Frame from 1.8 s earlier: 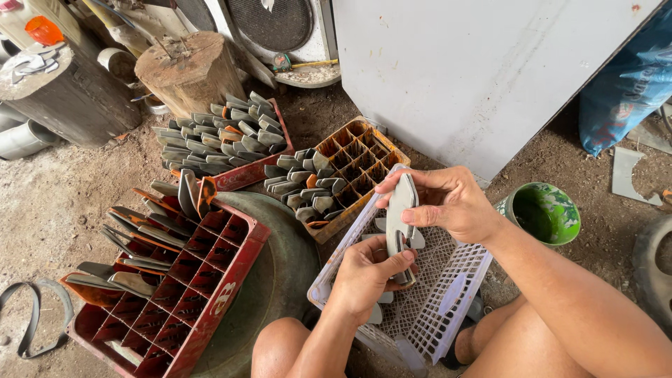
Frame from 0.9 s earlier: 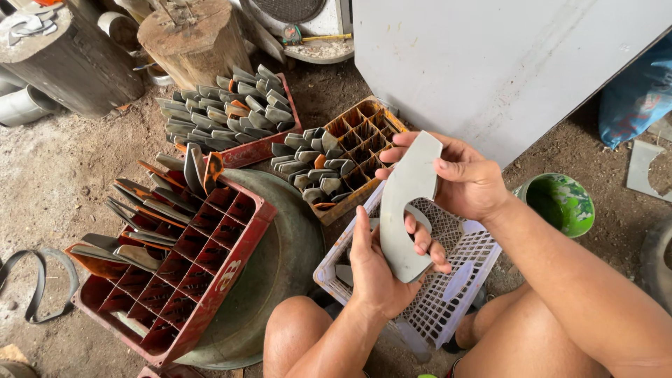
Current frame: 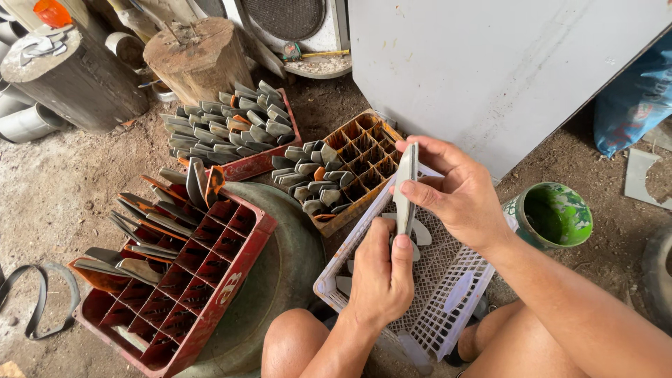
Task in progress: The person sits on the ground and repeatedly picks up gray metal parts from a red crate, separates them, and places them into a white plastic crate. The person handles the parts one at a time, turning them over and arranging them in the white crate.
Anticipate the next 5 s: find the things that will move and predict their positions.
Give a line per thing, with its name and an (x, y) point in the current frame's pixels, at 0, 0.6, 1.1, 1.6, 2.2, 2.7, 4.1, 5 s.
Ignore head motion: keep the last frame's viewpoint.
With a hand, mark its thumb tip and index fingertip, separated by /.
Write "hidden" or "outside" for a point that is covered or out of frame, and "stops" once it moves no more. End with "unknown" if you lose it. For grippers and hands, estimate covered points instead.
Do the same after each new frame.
stack of gray curved plates: (405, 200) (395, 201) (400, 222) (403, 222) (403, 223) (411, 226) (409, 197) (394, 206)
left hand: (401, 235)/(401, 236) (380, 224)/(403, 236) (364, 215)/(399, 222) (416, 243)/(415, 228) (415, 239)/(425, 232) (410, 233)/(435, 244) (394, 210)/(408, 234) (405, 227)/(390, 227)
right hand: (406, 183)/(407, 141) (412, 175)/(400, 150) (426, 202)/(407, 153) (414, 199)/(401, 164) (399, 185)/(394, 173) (449, 142)/(419, 168) (439, 113)/(410, 163) (370, 144)/(380, 177)

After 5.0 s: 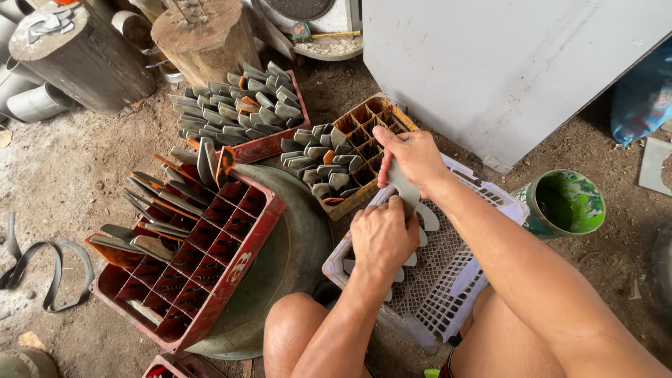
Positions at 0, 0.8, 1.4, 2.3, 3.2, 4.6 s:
stack of gray curved plates: (402, 191) (401, 196) (415, 194) (414, 196) (423, 226) (440, 199)
left hand: (414, 212)/(399, 213) (406, 214)/(396, 198) (412, 212)/(401, 198) (416, 215)/(406, 211) (424, 225)/(438, 228) (414, 200)/(412, 223)
right hand: (378, 128)/(388, 162) (407, 207)/(388, 119) (422, 210)/(417, 123) (425, 210)/(426, 134) (415, 219)/(401, 149) (417, 223)/(398, 195)

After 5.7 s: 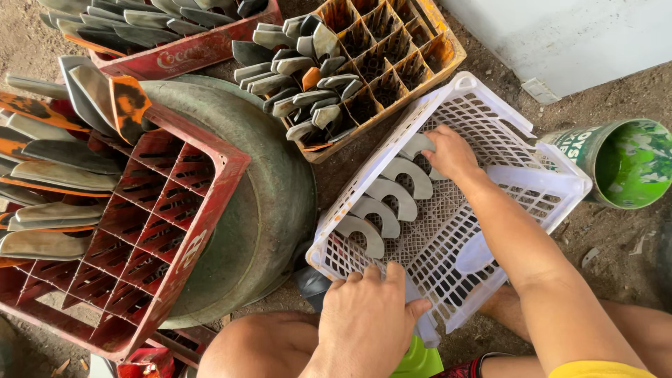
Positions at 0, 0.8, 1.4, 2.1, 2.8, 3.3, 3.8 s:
stack of gray curved plates: (421, 150) (416, 152) (422, 156) (402, 223) hidden hidden hidden
bunch of gray and orange plates: (108, 103) (108, 103) (108, 103) (108, 103) (127, 122) (129, 105) (150, 78)
left hand: (428, 309)/(385, 289) (427, 314)/(387, 287) (430, 317)/(391, 288) (402, 328)/(396, 301) (398, 327)/(394, 302) unknown
right hand: (424, 154)/(427, 133) (423, 160)/(422, 133) (426, 163)/(431, 147) (376, 214)/(375, 198) (100, 103)/(101, 73) (106, 71)/(111, 49) (151, 9)/(156, 3)

